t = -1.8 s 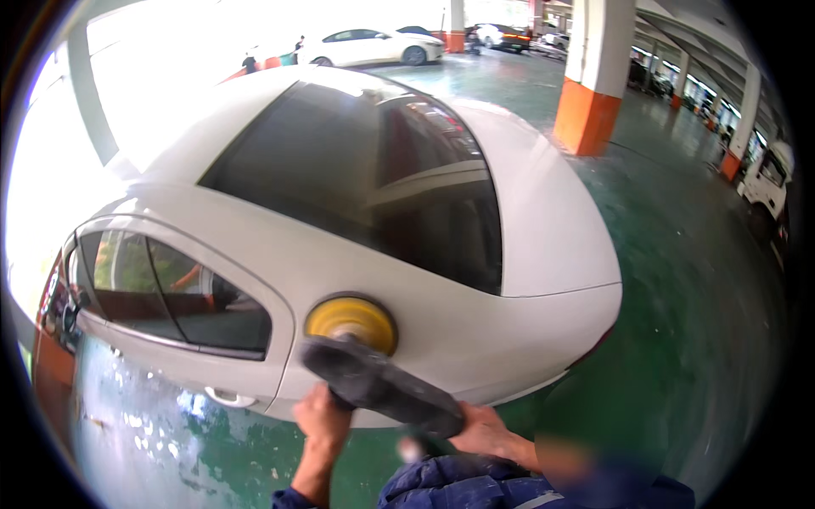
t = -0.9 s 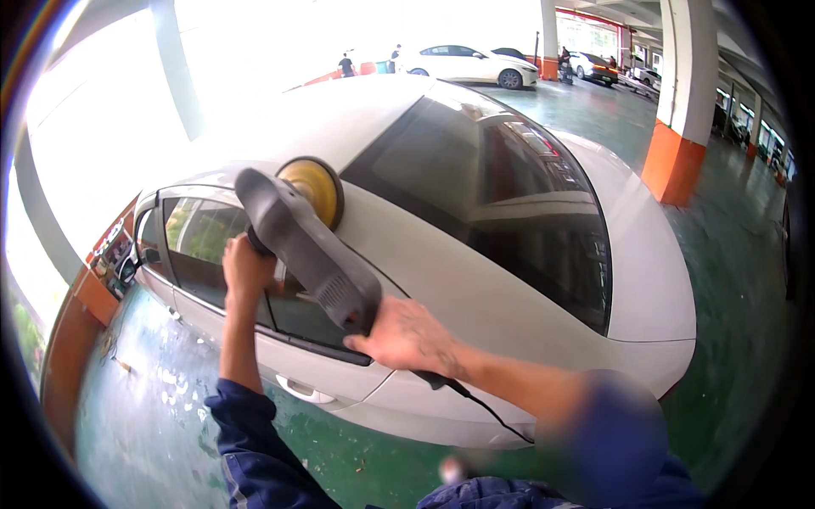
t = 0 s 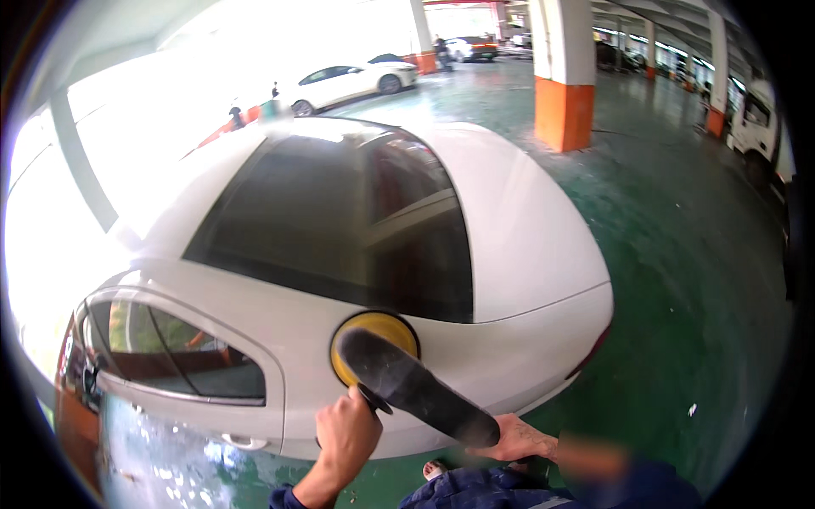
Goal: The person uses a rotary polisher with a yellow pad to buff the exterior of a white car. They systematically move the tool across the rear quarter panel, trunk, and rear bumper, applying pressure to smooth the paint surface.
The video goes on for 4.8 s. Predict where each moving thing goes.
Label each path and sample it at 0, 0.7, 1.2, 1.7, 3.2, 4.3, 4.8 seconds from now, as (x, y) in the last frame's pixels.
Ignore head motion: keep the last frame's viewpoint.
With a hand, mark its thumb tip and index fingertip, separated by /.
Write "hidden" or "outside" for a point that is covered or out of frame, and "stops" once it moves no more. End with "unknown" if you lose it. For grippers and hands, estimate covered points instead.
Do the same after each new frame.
black rotary polisher with yellow pad: (399, 377) (318, 359) (211, 312) (420, 390) (492, 442) (504, 468) (492, 459)
left hand: (368, 410)/(358, 405) (286, 377)/(279, 377) (183, 324)/(174, 323) (383, 418)/(375, 417) (463, 485)/(456, 466) (475, 458)/(473, 439) (458, 453)/(453, 435)
right hand: (472, 453)/(475, 437) (390, 444)/(394, 421) (262, 400)/(277, 391) (462, 467)/(472, 448) (516, 501)/(532, 475) (618, 402)/(602, 373) (650, 416)/(629, 420)

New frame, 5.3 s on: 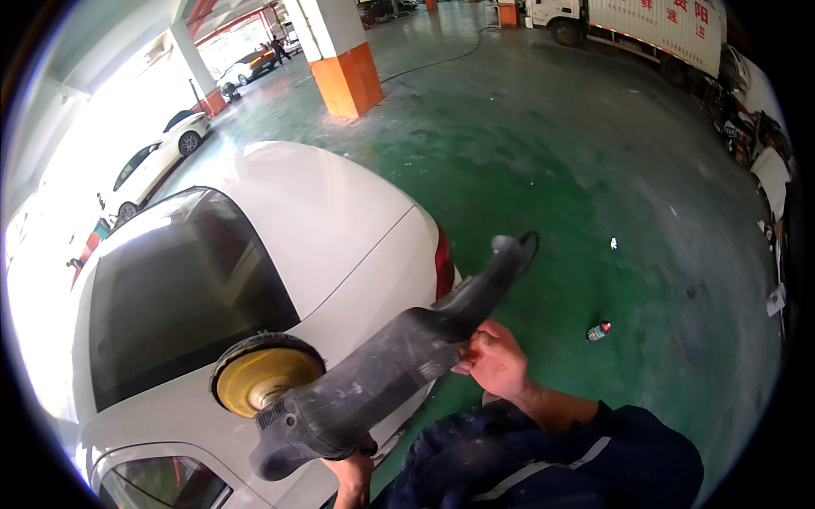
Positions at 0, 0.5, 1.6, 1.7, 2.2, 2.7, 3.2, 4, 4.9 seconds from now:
black rotary polisher with yellow pad: (359, 387) (346, 407) (346, 413) (346, 413) (352, 420) (355, 423) (390, 437) (442, 385) (452, 356)
left hand: (359, 445)/(358, 440) (358, 455)/(354, 447) (363, 446)/(352, 436) (363, 446)/(351, 435) (366, 440)/(351, 428) (365, 442)/(347, 428) (405, 451)/(388, 433) (469, 393)/(461, 385) (481, 368)/(476, 365)
right hand: (484, 336)/(454, 325) (442, 349)/(427, 322) (442, 357)/(427, 323) (443, 358)/(427, 323) (446, 362)/(422, 322) (447, 382)/(436, 355) (477, 415)/(472, 392) (472, 382)/(466, 367) (460, 391)/(457, 378)

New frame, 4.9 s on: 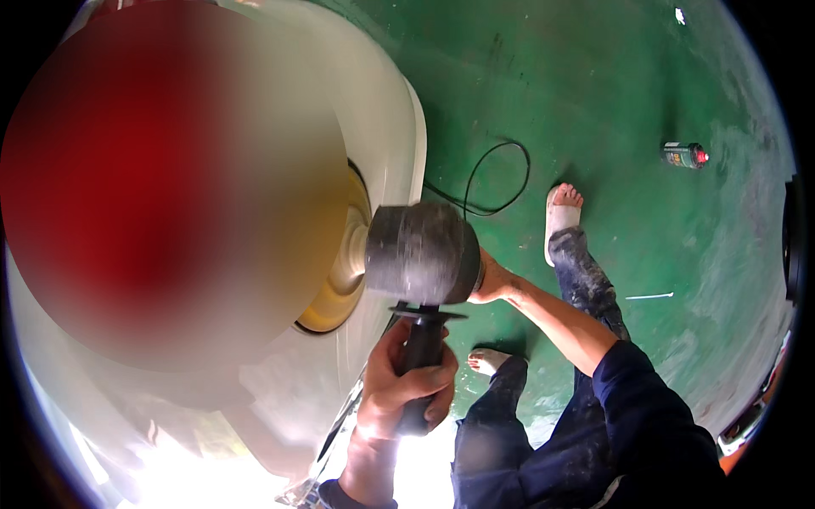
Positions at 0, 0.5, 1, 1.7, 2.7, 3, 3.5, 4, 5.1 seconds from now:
black rotary polisher with yellow pad: (405, 255) (413, 280) (413, 216) (421, 193) (446, 209) (427, 308) (431, 256) (417, 356) (410, 389)
left hand: (443, 374)/(443, 328) (428, 362)/(434, 333) (422, 344)/(439, 297) (442, 310)/(454, 285) (449, 316)/(461, 289) (436, 374)/(445, 350) (441, 340)/(451, 314) (429, 406)/(436, 385) (414, 413)/(420, 384)
right hand: (447, 294)/(442, 265) (464, 270)/(460, 253) (473, 236)/(474, 196) (478, 218)/(476, 187) (470, 231)/(468, 213) (459, 284)/(446, 269) (466, 263)/(456, 245) (442, 320)/(435, 310) (459, 331)/(440, 319)

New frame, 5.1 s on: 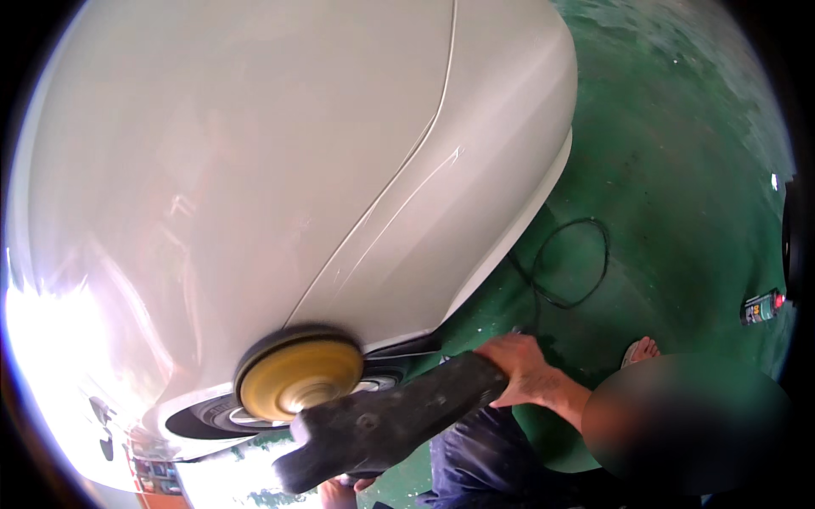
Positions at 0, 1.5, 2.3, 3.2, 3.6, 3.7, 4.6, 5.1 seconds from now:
black rotary polisher with yellow pad: (369, 417) (322, 407) (392, 293) (374, 370) (525, 192) (523, 213) (522, 91) (304, 374)
left hand: (347, 449)/(385, 425) (293, 461)/(329, 431) (352, 413)/(395, 368) (349, 454)/(383, 413) (494, 289)/(510, 292) (487, 311)/(504, 309) (514, 202)/(540, 211) (257, 444)/(315, 434)
right hand: (485, 389)/(477, 355) (461, 383)/(455, 352) (525, 324)/(529, 299) (501, 365)/(500, 336) (572, 292)/(580, 266) (572, 301)/(580, 273) (578, 242)/(588, 196) (468, 356)/(462, 327)

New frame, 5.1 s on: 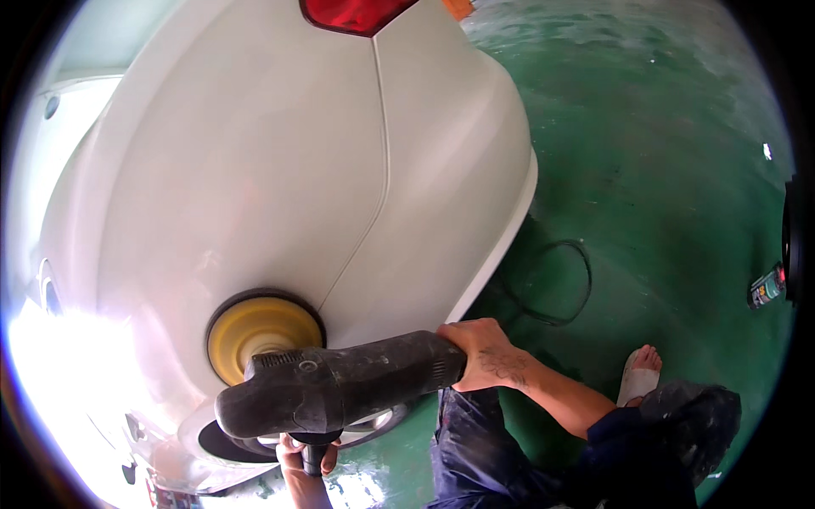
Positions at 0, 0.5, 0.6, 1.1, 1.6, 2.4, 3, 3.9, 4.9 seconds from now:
black rotary polisher with yellow pad: (321, 382) (417, 217) (390, 275) (290, 409) (276, 408) (143, 425) (167, 376) (133, 404) (170, 458)
left hand: (283, 436)/(330, 431) (397, 344)/(409, 313) (382, 394)/(378, 348) (301, 435)/(288, 425) (282, 441)/(264, 438) (156, 438)/(154, 433) (176, 410)/(172, 412) (137, 416)/(132, 409) (183, 468)/(181, 466)
right hand: (448, 368)/(440, 345) (516, 298)/(516, 271) (500, 325)/(498, 294) (448, 406)/(433, 375) (426, 425)/(405, 389) (225, 454)/(219, 436) (299, 443)/(295, 412) (221, 469)/(225, 421) (227, 498)/(230, 461)

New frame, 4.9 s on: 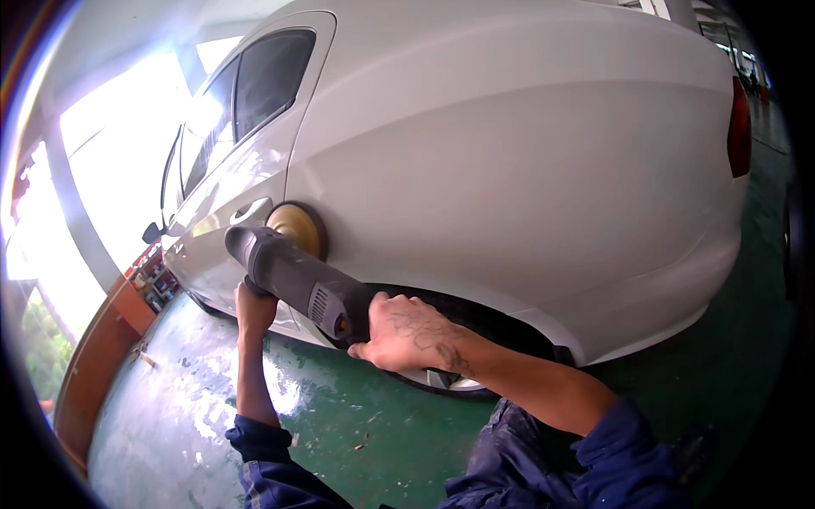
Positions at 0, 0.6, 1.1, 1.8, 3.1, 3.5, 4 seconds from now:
black rotary polisher with yellow pad: (295, 270) (463, 261) (320, 291) (498, 271) (421, 312) (601, 255) (564, 308)
left hand: (278, 285)/(274, 281) (412, 290)/(396, 274) (294, 301)/(289, 297) (457, 310)/(436, 295) (395, 330)/(385, 325) (570, 288)/(562, 279) (538, 343)/(537, 334)
right hand: (362, 354)/(393, 322) (514, 412)/(548, 362) (389, 380)/(424, 341) (570, 405)/(572, 366) (511, 399)/(523, 376) (613, 372)/(622, 354) (578, 386)/(586, 368)

